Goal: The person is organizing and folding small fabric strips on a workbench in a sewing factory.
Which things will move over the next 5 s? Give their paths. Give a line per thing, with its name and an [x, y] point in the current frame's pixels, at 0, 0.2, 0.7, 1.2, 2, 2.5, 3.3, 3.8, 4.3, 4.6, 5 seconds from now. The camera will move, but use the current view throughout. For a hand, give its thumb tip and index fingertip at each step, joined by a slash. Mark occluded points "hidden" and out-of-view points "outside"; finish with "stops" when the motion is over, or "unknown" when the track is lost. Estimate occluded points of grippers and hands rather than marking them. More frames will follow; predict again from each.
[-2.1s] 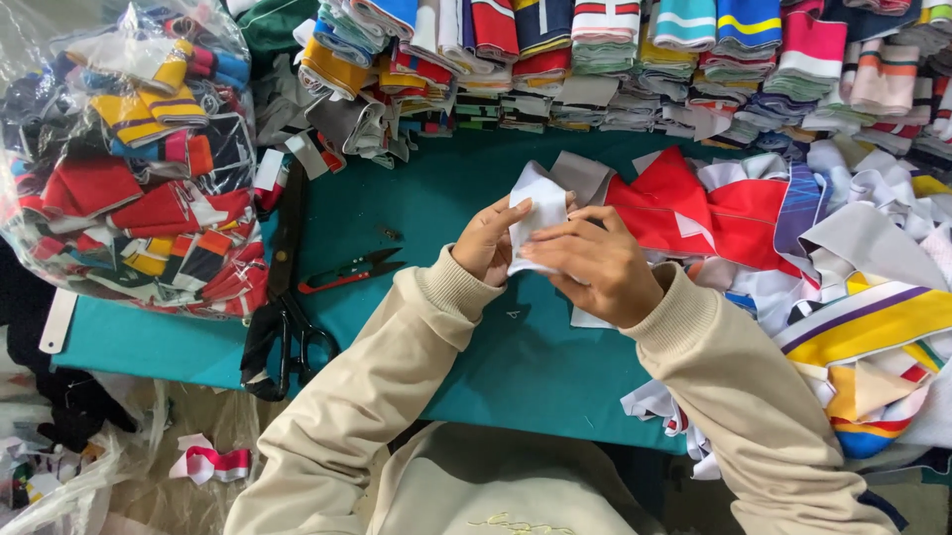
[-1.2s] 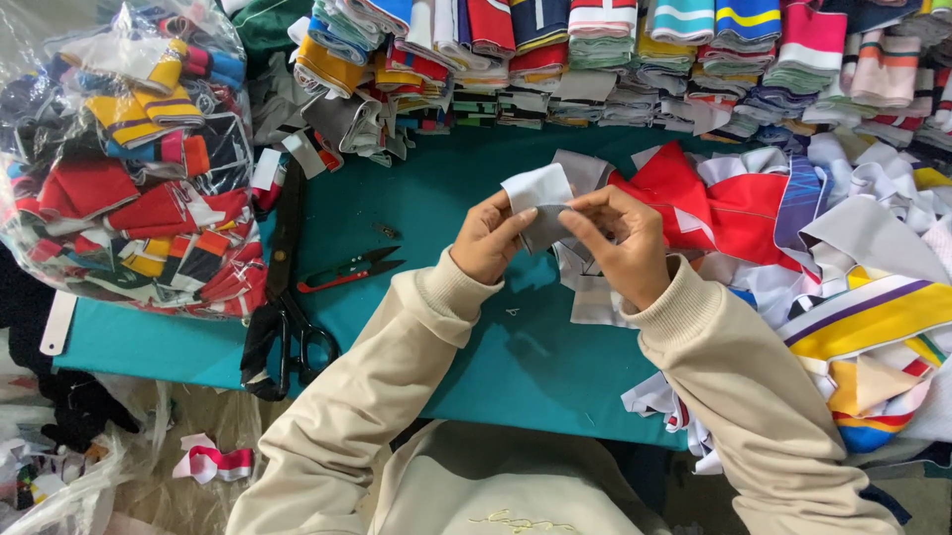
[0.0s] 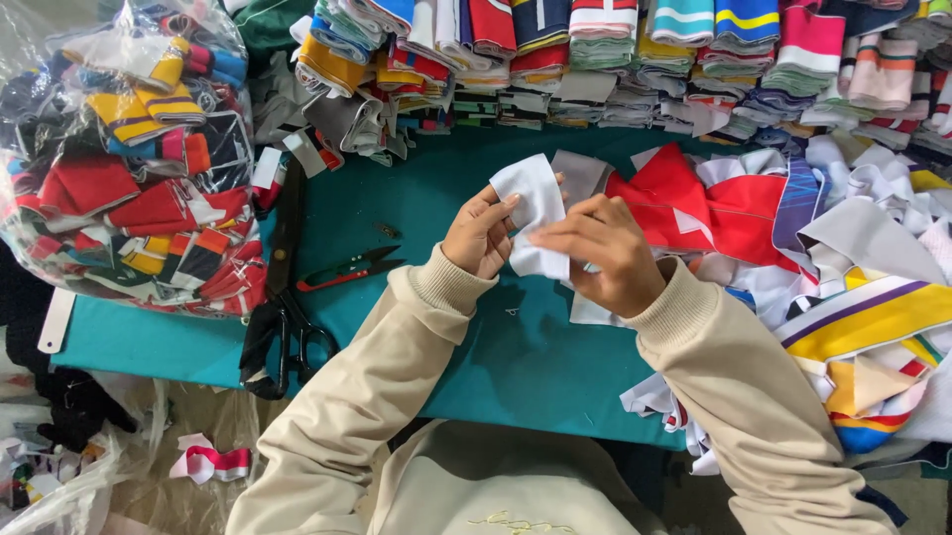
left hand: [523, 196]/[533, 174] [521, 200]/[531, 180] [540, 214]/[541, 182] [528, 204]/[528, 174] [518, 195]/[533, 180] [518, 195]/[536, 179] [505, 188]/[522, 163] [538, 209]/[534, 164] [533, 205]/[524, 162] stops
right hand: [549, 242]/[532, 247] [553, 227]/[552, 234] [553, 222]/[566, 227] [568, 210]/[572, 183] [576, 217]/[564, 216] [574, 207]/[565, 208] [565, 219]/[559, 221] [567, 206]/[569, 199] [563, 226]/[548, 208] [550, 237]/[539, 236] [562, 228]/[552, 226]

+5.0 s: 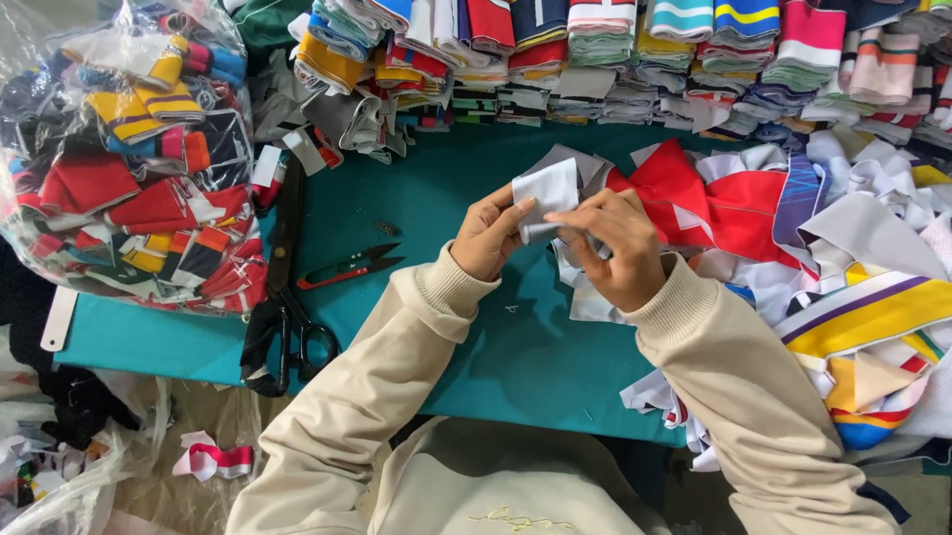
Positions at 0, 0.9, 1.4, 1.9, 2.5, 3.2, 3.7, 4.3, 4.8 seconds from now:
left hand: [530, 201]/[537, 176] [546, 216]/[556, 186] [533, 207]/[543, 184] [527, 203]/[538, 180] [527, 196]/[539, 172] [520, 197]/[523, 172] [522, 194]/[522, 172] [534, 201]/[540, 189] [538, 206]/[545, 181]
right hand: [562, 225]/[552, 223] [560, 214]/[557, 209] [571, 202]/[576, 194] [554, 230]/[537, 227] [568, 218]/[554, 210] [564, 220]/[571, 193] [552, 227]/[535, 224] [564, 224]/[555, 220] [566, 211]/[572, 193]

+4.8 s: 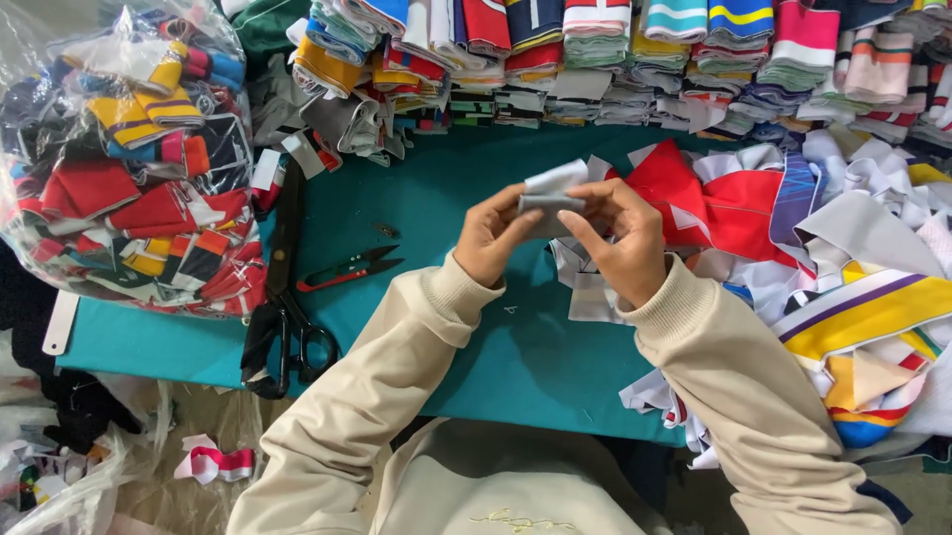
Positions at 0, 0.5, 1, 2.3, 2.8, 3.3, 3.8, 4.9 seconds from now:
left hand: [535, 207]/[542, 182] [527, 203]/[525, 172] [525, 199]/[531, 178] [527, 201]/[534, 180] [525, 201]/[536, 186] [535, 204]/[542, 182] [528, 203]/[531, 180] [539, 213]/[540, 182]
right hand: [562, 212]/[568, 194] [569, 207]/[563, 186] [548, 240]/[536, 242] [548, 229]/[532, 230] [567, 228]/[558, 223] [574, 205]/[585, 189] [555, 220]/[538, 220] [561, 212]/[572, 187]

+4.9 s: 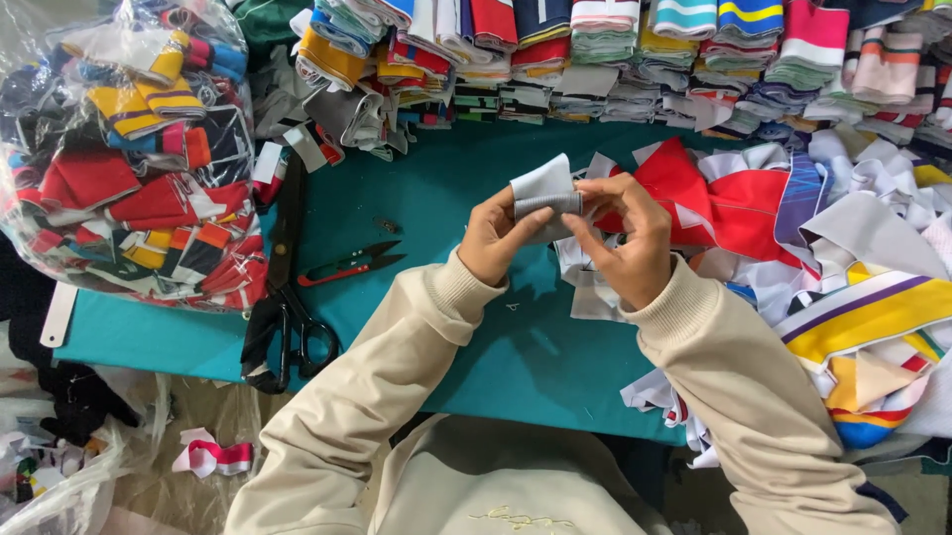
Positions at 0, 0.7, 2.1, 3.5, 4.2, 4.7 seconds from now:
grey and white fabric strips: [544, 196] [541, 197] [537, 197] [563, 219] [555, 218] [551, 222]
left hand: [543, 211]/[545, 180] [541, 211]/[546, 185] [533, 201]/[541, 183] [550, 234]/[561, 166] [553, 225]/[566, 183] [540, 219]/[566, 179]
right hand: [566, 210]/[578, 185] [560, 227]/[545, 230] [566, 228]/[557, 210] [555, 229]/[558, 188] [558, 224]/[555, 209] [549, 228]/[542, 220]

